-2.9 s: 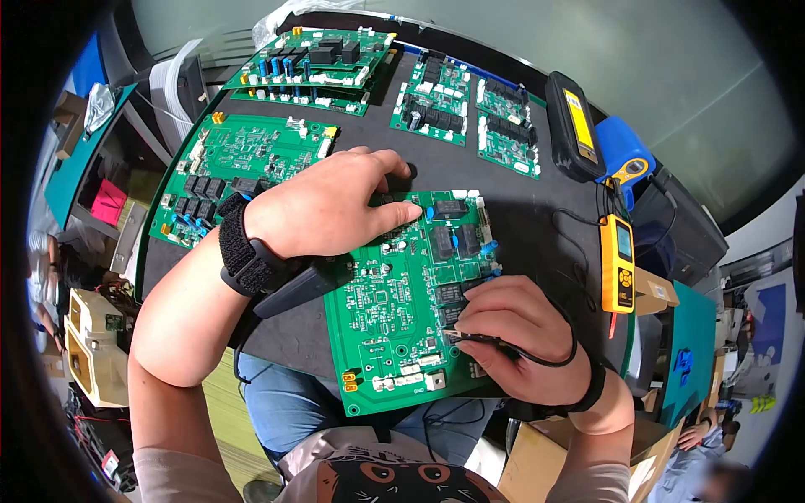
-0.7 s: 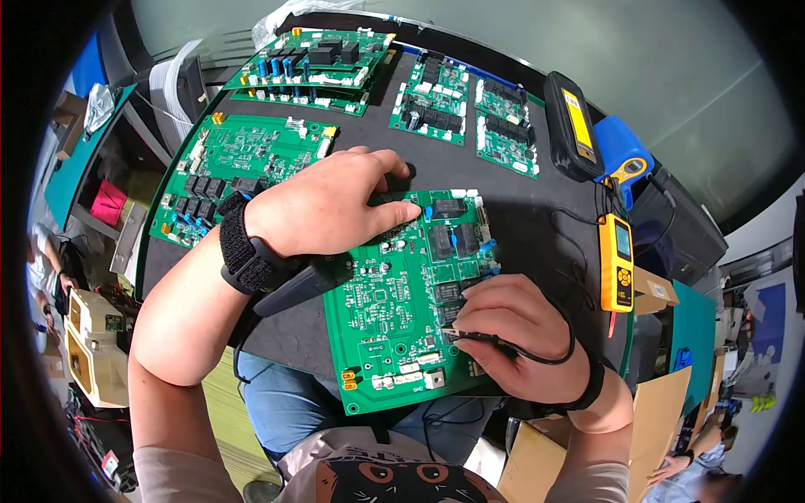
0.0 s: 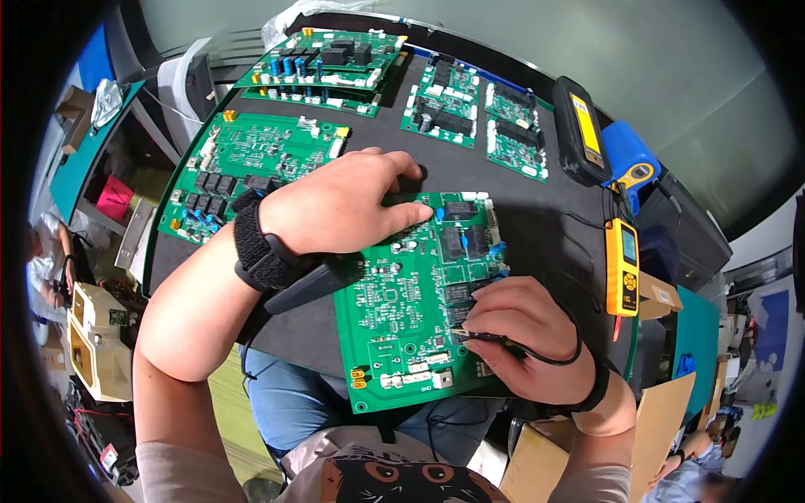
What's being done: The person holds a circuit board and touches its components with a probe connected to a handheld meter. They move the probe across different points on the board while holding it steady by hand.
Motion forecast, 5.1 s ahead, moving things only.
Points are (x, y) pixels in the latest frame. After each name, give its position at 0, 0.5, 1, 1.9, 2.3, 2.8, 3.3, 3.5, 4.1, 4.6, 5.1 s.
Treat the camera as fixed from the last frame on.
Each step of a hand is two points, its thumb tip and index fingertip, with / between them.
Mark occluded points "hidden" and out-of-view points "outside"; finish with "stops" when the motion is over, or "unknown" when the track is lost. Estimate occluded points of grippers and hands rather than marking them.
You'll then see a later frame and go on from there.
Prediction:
large green circuit board: (416, 297) (420, 298) (419, 299) (419, 303) (419, 305) (430, 301) (432, 301) (432, 302) (432, 304) (434, 303) (436, 311)
left hand: (421, 214)/(413, 174) (425, 217)/(412, 177) (422, 215)/(410, 174) (419, 210)/(398, 178) (411, 239)/(387, 198) (419, 227)/(401, 194) (428, 219)/(425, 200) (430, 220)/(428, 200) (428, 222)/(427, 201) (422, 212)/(426, 196) (419, 195)/(426, 185)

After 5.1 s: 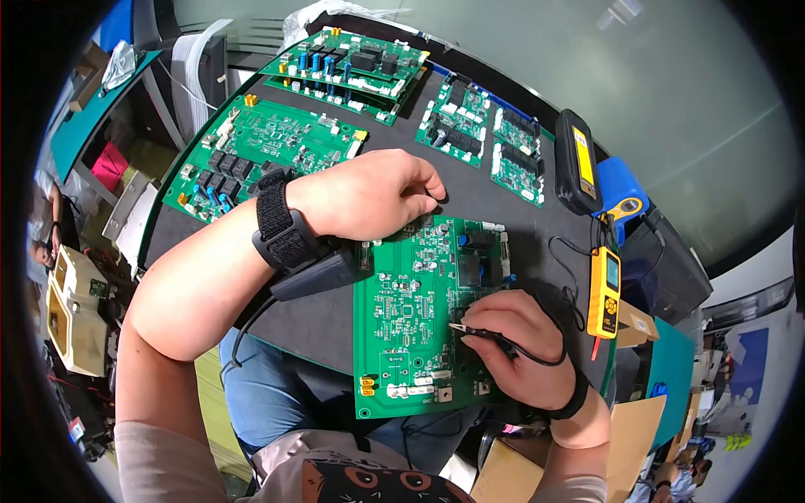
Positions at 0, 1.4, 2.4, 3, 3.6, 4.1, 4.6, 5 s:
large green circuit board: (433, 313) (433, 313) (433, 313) (433, 313) (433, 317) (431, 323) (425, 334) (421, 331)
black test probe with cable: (488, 334) (538, 278) (531, 267) (539, 266) (536, 246) (529, 241) (534, 254) (530, 279)
left hand: (430, 204)/(435, 196) (425, 201)/(423, 197) (430, 210)/(426, 206) (430, 215)/(429, 208) (435, 259)/(446, 215) (432, 284)/(458, 227) (420, 292)/(454, 234) (416, 290)/(447, 231)
right hand: (468, 342)/(468, 322) (526, 296)/(533, 295) (521, 275)/(519, 266) (529, 275)/(527, 270) (525, 251)/(520, 244) (520, 244)/(509, 245) (525, 263)/(520, 264) (523, 292)/(523, 289)

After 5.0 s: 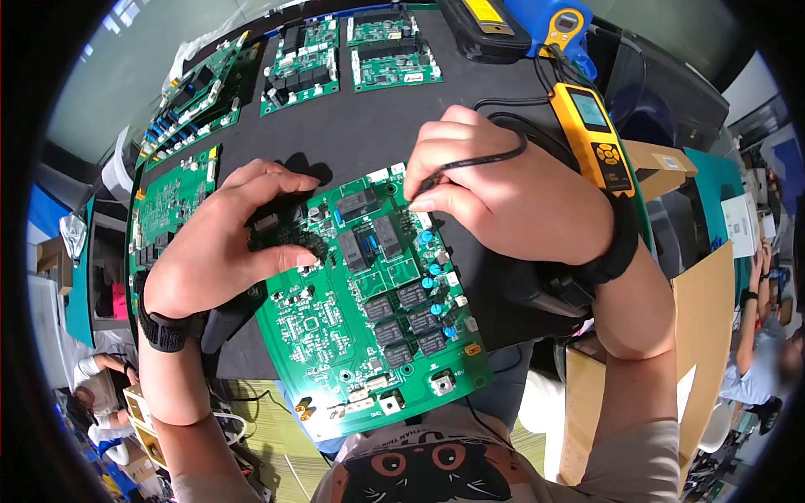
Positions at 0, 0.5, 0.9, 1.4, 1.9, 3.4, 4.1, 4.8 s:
black test probe with cable: (429, 181) (425, 196) (427, 201) (426, 201) (424, 202) stops
right hand: (429, 203)/(424, 200) (431, 208)/(428, 207) (435, 218)/(425, 210) (433, 217)/(421, 207) (432, 218)/(418, 204) (429, 217)/(417, 214) (429, 223)/(416, 210) (434, 216)/(411, 201)

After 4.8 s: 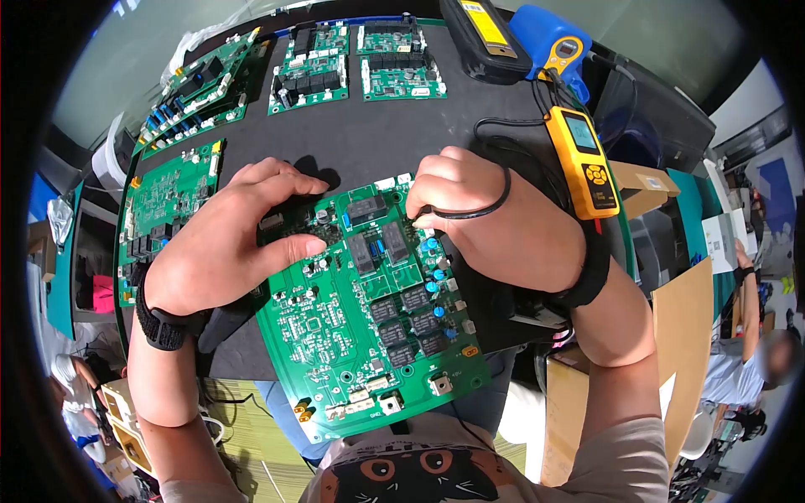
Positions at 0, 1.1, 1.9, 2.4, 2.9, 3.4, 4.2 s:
right hand: (438, 225)/(419, 209) (431, 224)/(423, 213) (430, 217)/(430, 215) (440, 226)/(435, 226) (443, 234)/(439, 238) (441, 233)/(425, 227) (428, 233)/(420, 215)

